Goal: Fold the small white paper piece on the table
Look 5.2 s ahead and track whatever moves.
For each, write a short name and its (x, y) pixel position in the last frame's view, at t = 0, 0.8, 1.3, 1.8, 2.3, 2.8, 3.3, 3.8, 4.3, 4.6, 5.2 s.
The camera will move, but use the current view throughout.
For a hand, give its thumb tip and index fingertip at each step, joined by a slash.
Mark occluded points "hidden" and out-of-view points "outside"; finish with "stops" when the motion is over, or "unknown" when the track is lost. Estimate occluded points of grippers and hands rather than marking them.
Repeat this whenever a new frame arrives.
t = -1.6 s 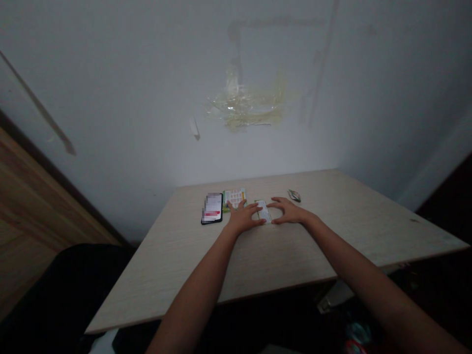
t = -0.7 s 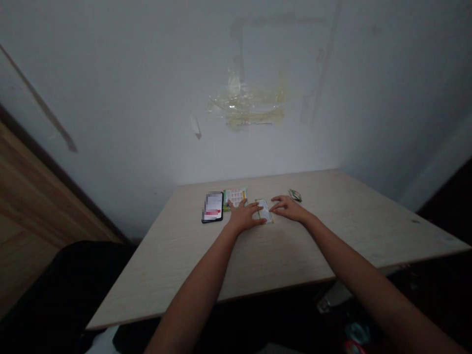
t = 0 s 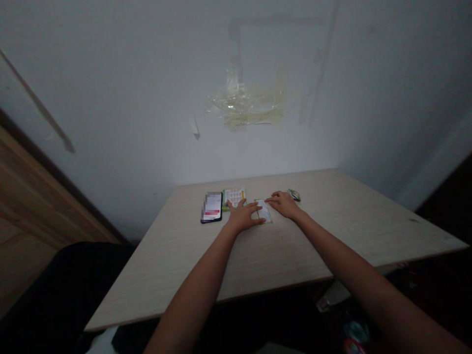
small white printed paper: (263, 211) (261, 209) (258, 207) (259, 206) (259, 205) (259, 205) (260, 205) (263, 206) (262, 206) (263, 205) (265, 202)
left hand: (266, 221)/(263, 208) (263, 216)/(260, 206) (262, 215)/(259, 205) (263, 215)/(259, 210) (261, 211)/(259, 211) (261, 213)/(256, 204) (261, 213)/(254, 208) (259, 212)/(258, 207) (259, 213)/(255, 208) (261, 213)/(264, 209) (262, 215)/(264, 213)
right hand: (270, 203)/(266, 201) (268, 211)/(264, 204) (266, 217)/(263, 212) (266, 214)/(263, 212) (264, 214)/(263, 212) (266, 212)/(262, 209) (268, 209)/(263, 209) (264, 219)/(263, 210) (271, 210)/(264, 200) (273, 207)/(265, 198) (280, 204)/(275, 203)

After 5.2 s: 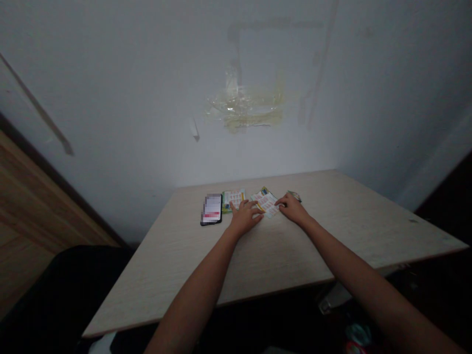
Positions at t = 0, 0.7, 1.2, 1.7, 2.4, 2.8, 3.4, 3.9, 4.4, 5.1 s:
left hand: (263, 217)/(264, 214) (263, 217)/(259, 213) (260, 215)/(258, 211) (256, 214)/(256, 211) (256, 209)/(254, 210) (256, 208)/(252, 210) (256, 212)/(260, 208) (259, 213)/(259, 209) stops
right hand: (280, 206)/(275, 205) (275, 212)/(272, 208) (272, 213)/(270, 207) (272, 216)/(269, 207) (271, 206)/(272, 209) (271, 207)/(273, 207) (270, 216)/(266, 209) (270, 215)/(266, 213) (270, 215)/(267, 213) (265, 208)/(266, 207)

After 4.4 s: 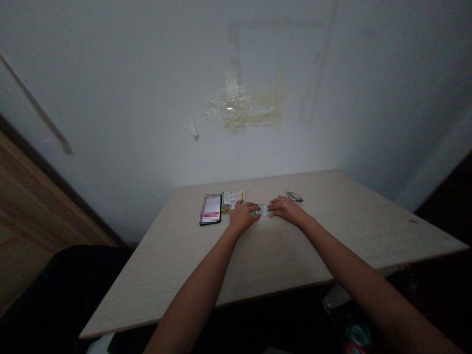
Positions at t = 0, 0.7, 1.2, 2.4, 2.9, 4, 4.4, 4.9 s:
right hand: (269, 216)/(266, 213) (264, 208)/(266, 208) stops

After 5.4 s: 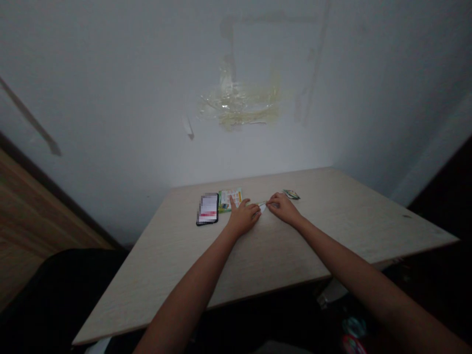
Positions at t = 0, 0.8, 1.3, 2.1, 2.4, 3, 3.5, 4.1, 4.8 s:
right hand: (268, 205)/(266, 205) (268, 211)/(264, 210) (269, 208)/(266, 206) (270, 204)/(269, 201) (269, 206)/(268, 203) (269, 210)/(265, 208) (267, 214)/(264, 211) (269, 216)/(265, 213) (270, 205)/(268, 203)

